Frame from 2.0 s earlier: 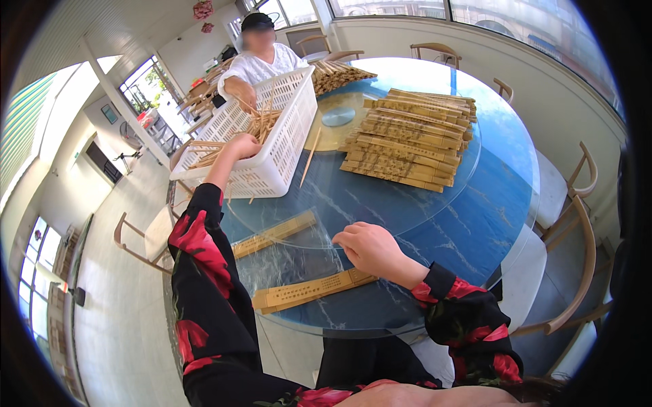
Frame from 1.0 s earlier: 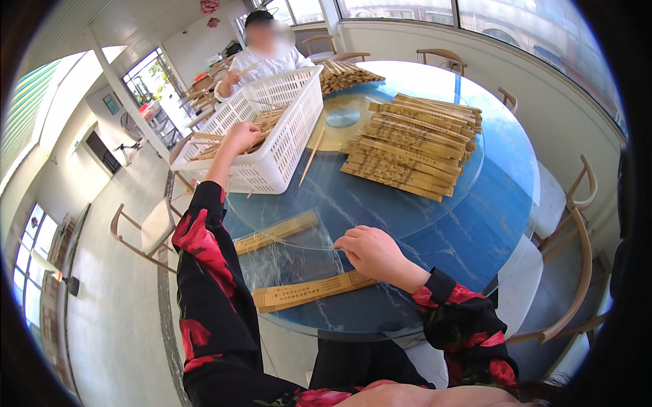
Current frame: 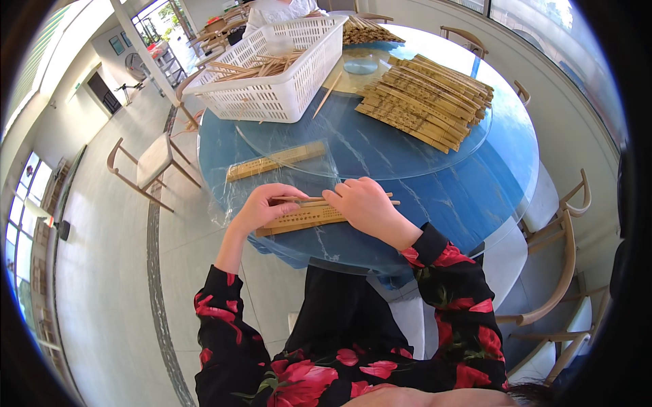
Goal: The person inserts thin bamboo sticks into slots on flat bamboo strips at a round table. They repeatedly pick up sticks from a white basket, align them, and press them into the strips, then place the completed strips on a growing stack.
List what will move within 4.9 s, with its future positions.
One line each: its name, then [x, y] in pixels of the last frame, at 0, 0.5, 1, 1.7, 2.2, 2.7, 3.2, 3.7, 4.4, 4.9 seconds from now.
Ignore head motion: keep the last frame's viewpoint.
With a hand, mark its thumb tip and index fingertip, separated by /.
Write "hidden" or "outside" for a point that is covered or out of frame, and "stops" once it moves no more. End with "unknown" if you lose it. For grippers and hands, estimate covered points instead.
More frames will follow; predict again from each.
printed brown paper chopstick sleeve: [314, 216] [314, 216] [321, 215] [309, 172] [285, 175] [302, 195] [310, 185] [292, 205] [288, 208] [280, 210]
bamboo chopstick: [328, 198] [342, 196] [344, 173] [361, 147] [339, 159] [331, 167] [327, 170] [325, 180] [324, 180] [365, 189]
bamboo chopstick: [334, 203] [343, 189] stops
left hand: [293, 207]/[298, 192] [300, 228]/[298, 212] [291, 222]/[294, 211] [294, 189]/[295, 182] [285, 178]/[282, 174] [326, 198]/[323, 193] [331, 224]/[324, 211] [336, 218]/[341, 200] [337, 217]/[339, 200] [329, 210]/[327, 194]
right hand: [340, 205]/[328, 194] [344, 202]/[338, 196] [351, 178]/[354, 177] [355, 165]/[345, 174] [343, 187]/[343, 193] [345, 202]/[343, 204] [349, 200]/[353, 203] [348, 207]/[355, 209] [343, 205]/[356, 209] [400, 185]/[388, 185]

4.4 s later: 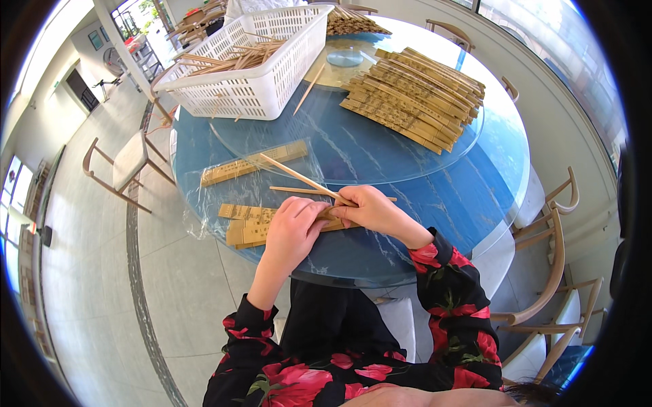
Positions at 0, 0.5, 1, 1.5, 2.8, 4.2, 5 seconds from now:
printed brown paper chopstick sleeve: [271, 215] [262, 217] [264, 216] [257, 215] [253, 179] [260, 216] [268, 214]
bamboo chopstick: [309, 182] [354, 192] [364, 201] [351, 201] [328, 205] [300, 277] hidden
left hand: [323, 222]/[325, 205] [315, 214]/[312, 197] [316, 215]/[315, 198] [305, 206]/[304, 203] [254, 195]/[254, 181] [264, 232]/[287, 221] [283, 245]/[301, 251]
right hand: [330, 209]/[344, 214] [393, 188]/[379, 188] [400, 194]/[391, 195] [390, 194]/[380, 193] [358, 209]/[351, 207] [314, 292]/[309, 287] [313, 288]/[323, 286]

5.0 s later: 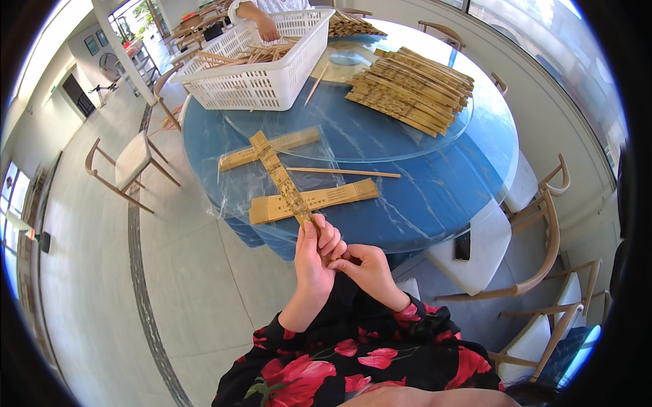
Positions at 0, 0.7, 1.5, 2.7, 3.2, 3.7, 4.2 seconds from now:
printed brown paper chopstick sleeve: [288, 191] [256, 187] [252, 189] [238, 203] [231, 207] [229, 212] [257, 207]
bamboo chopstick: [343, 172] [344, 173] [353, 244] [355, 247] [361, 251] [365, 253] hidden
left hand: [303, 219]/[321, 224] [263, 200]/[282, 202] [260, 193]/[278, 196] [254, 204]/[268, 203] [248, 210]/[261, 205] [252, 212]/[263, 208] [280, 214]/[294, 214]
right hand: [331, 261]/[339, 260] [370, 174]/[367, 173] [382, 260]/[367, 242] [340, 248]/[322, 227] [344, 251]/[326, 231] [345, 255]/[323, 232] [322, 245]/[328, 237]

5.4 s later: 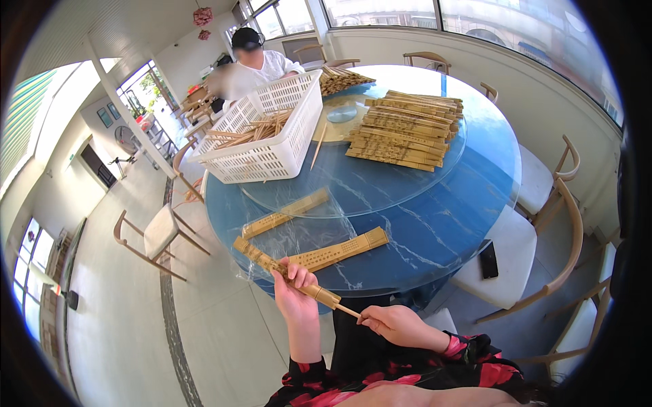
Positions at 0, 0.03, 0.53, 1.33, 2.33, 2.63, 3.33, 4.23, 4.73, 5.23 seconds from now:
printed brown paper chopstick sleeve: [284, 272] [285, 271] [311, 269] [309, 273] [346, 235] [395, 158] stops
left hand: [271, 270]/[284, 260] [270, 270]/[282, 261] [300, 270]/[315, 270] [301, 275]/[317, 275] [358, 256]/[365, 247] [360, 258]/[365, 252] [327, 241]/[332, 235] [245, 160]/[239, 158] [240, 154]/[235, 155] [245, 139]/[236, 138]
right hand: [361, 322]/[361, 319] [364, 324]/[362, 321] [352, 324]/[355, 316] [349, 324]/[352, 325] [409, 244]/[400, 245] [441, 151]/[437, 155] [384, 182]/[377, 179] [382, 197]/[376, 198] stops

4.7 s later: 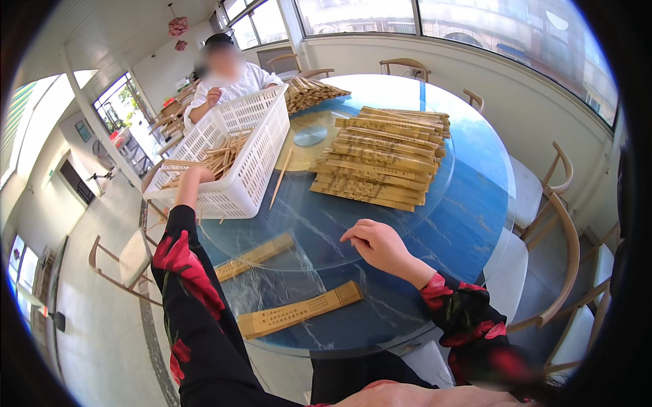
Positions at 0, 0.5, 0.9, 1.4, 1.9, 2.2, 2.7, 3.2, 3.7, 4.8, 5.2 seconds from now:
bamboo chopstick: hidden hidden hidden hidden hidden hidden hidden [267, 239] [321, 261] [343, 270] [345, 268]
left hand: [205, 181]/[200, 182] [209, 165]/[200, 164] [210, 177]/[206, 178] [212, 158]/[210, 159] [209, 158]/[206, 163] [219, 177]/[217, 173] [207, 149]/[199, 149] [263, 251]/[263, 246] [281, 272]/[277, 269] [318, 297]/[312, 285] [317, 296]/[311, 283]
right hand: [354, 239]/[347, 241] [352, 236]/[345, 239] [347, 241]/[339, 243] [347, 241]/[340, 244] [349, 246]/[342, 249] [349, 247]/[341, 250] [349, 240]/[342, 244] [350, 233]/[346, 217] [328, 261]/[324, 258] [339, 294]/[337, 276] [343, 291]/[342, 274]

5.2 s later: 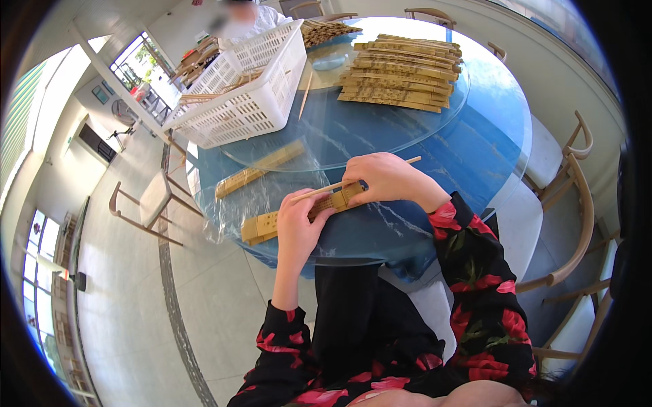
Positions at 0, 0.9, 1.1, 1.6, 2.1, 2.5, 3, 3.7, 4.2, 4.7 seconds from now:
bamboo chopstick: [357, 179] [353, 133] [364, 118] [386, 109] [341, 154] [335, 157] [333, 165] [343, 147] [351, 158] [370, 145]
printed brown paper chopstick sleeve: [309, 211] [322, 190] [322, 187] [332, 161] [253, 173] [285, 177] [298, 182] [309, 170] [301, 194] [293, 196]
left hand: [328, 210]/[322, 195] [321, 206]/[309, 192] [324, 202]/[311, 191] [328, 199]/[317, 187] [280, 169]/[294, 161] [316, 178]/[320, 172] [325, 184]/[327, 184] [347, 194]/[339, 183] [354, 190]/[353, 169] [337, 178]/[330, 164]
right hand: [354, 203]/[354, 186] [348, 154]/[356, 160] [353, 139]/[356, 146] [368, 120]/[362, 129] [340, 164]/[340, 177] [343, 175]/[346, 181] [346, 184]/[348, 182] [358, 166]/[364, 168] [358, 174]/[363, 179] [376, 143]/[367, 143]

